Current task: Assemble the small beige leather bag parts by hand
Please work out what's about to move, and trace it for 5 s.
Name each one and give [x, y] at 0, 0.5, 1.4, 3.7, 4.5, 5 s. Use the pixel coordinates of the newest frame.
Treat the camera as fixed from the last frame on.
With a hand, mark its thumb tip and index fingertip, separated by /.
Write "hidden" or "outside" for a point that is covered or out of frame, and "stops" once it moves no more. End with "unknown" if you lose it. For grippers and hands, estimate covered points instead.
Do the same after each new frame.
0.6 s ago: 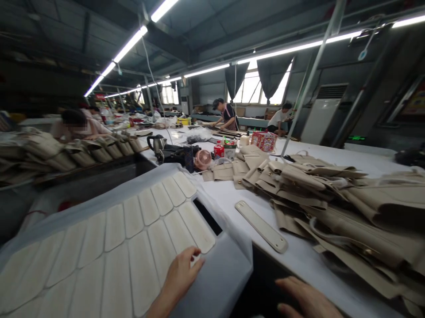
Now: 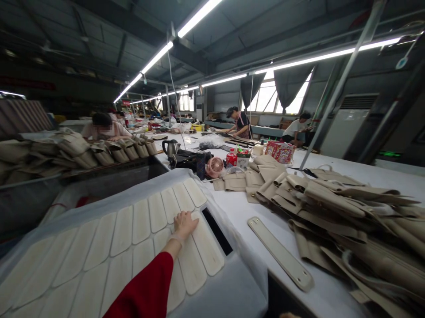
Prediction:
cream rounded base panel: [207, 243] [207, 238] [271, 300] hidden outside outside
left hand: [196, 218]/[191, 216] [204, 228]/[202, 230] [271, 299]/[257, 279] outside outside unknown

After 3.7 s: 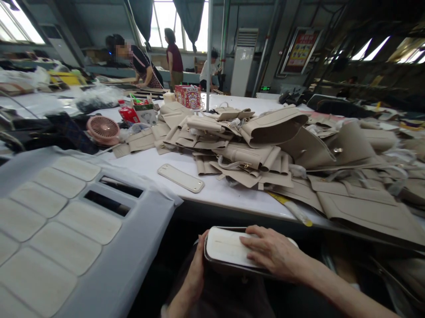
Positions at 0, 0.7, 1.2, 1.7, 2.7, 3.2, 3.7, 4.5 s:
cream rounded base panel: [247, 250] [249, 251] [244, 250] [244, 251] [250, 253] [253, 255] stops
left hand: [200, 238]/[211, 229] [219, 262]/[221, 247] unknown
right hand: [251, 258]/[242, 248] [249, 256]/[238, 244] [248, 256]/[238, 242] [234, 258]/[224, 241] [218, 263]/[215, 240] [219, 263]/[217, 239] [220, 260]/[215, 240] [222, 258]/[217, 245]

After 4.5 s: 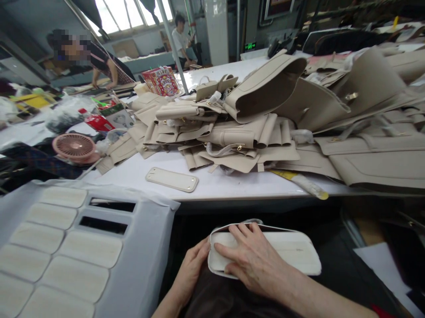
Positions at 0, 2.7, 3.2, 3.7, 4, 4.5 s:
beige leather bag body: [249, 270] [254, 232] [252, 235] [246, 234] [246, 234] [273, 268]
cream rounded base panel: [264, 254] [263, 249] [260, 252] [255, 250] [253, 250] [260, 254]
left hand: [211, 242]/[218, 232] [324, 272]/[324, 264] [313, 262]/[316, 266] [304, 259]/[316, 261] [306, 246]/[319, 248] [306, 234]/[315, 243]

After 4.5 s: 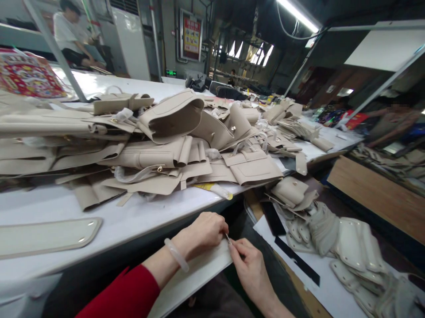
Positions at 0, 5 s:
beige leather bag body: [199, 285] [190, 290]
left hand: [220, 234]/[227, 239] [153, 259]/[155, 269]
right hand: [230, 244]/[224, 251] [153, 274]/[141, 269]

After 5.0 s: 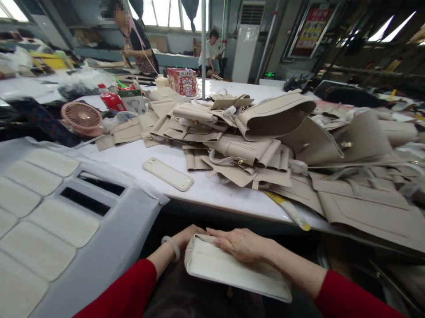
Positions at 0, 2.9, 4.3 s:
beige leather bag body: [236, 281] [235, 258] [237, 257]
left hand: [214, 230]/[212, 238] [269, 288]/[265, 298] [222, 285]/[218, 287]

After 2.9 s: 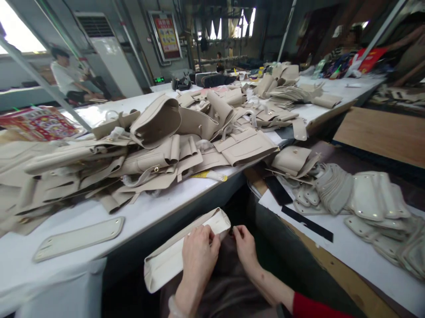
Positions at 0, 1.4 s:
left hand: [213, 234]/[214, 243] [179, 267]/[179, 272]

